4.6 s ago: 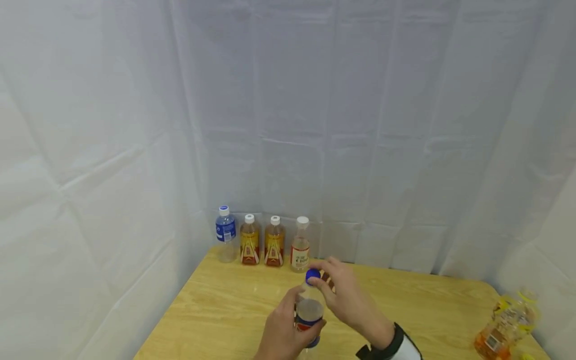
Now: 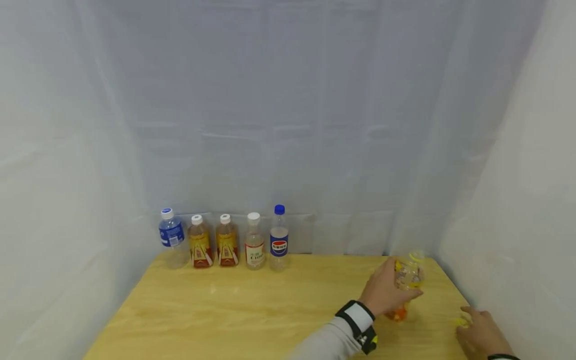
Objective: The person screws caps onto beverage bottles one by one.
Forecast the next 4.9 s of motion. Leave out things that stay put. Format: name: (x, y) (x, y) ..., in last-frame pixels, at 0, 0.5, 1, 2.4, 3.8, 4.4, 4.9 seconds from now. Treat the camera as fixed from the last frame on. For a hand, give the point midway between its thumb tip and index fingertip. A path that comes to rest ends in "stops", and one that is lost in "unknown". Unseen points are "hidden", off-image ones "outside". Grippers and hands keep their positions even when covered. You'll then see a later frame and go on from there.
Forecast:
clear bottle with yellow-orange label: (406, 287) (282, 282) (234, 291) (239, 308) (240, 308) (244, 310) (240, 313)
yellow bottle cap: (463, 322) (441, 310) (418, 298) (263, 259) (264, 261) stops
left hand: (398, 273) (291, 259) (251, 266) (258, 277) stops

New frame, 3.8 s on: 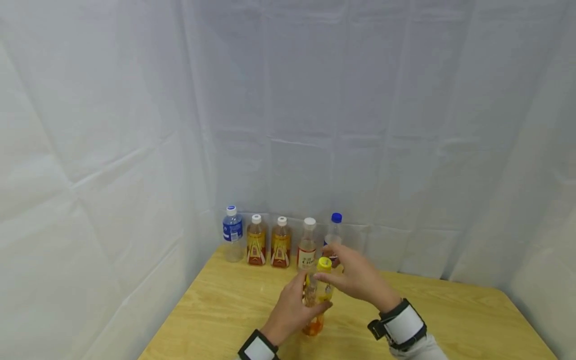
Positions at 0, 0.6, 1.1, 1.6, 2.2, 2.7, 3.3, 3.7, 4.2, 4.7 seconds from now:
right hand: (309, 262) (312, 264) (312, 264) (313, 265) (321, 266) (311, 265) (316, 267) (315, 266) (311, 261) unknown

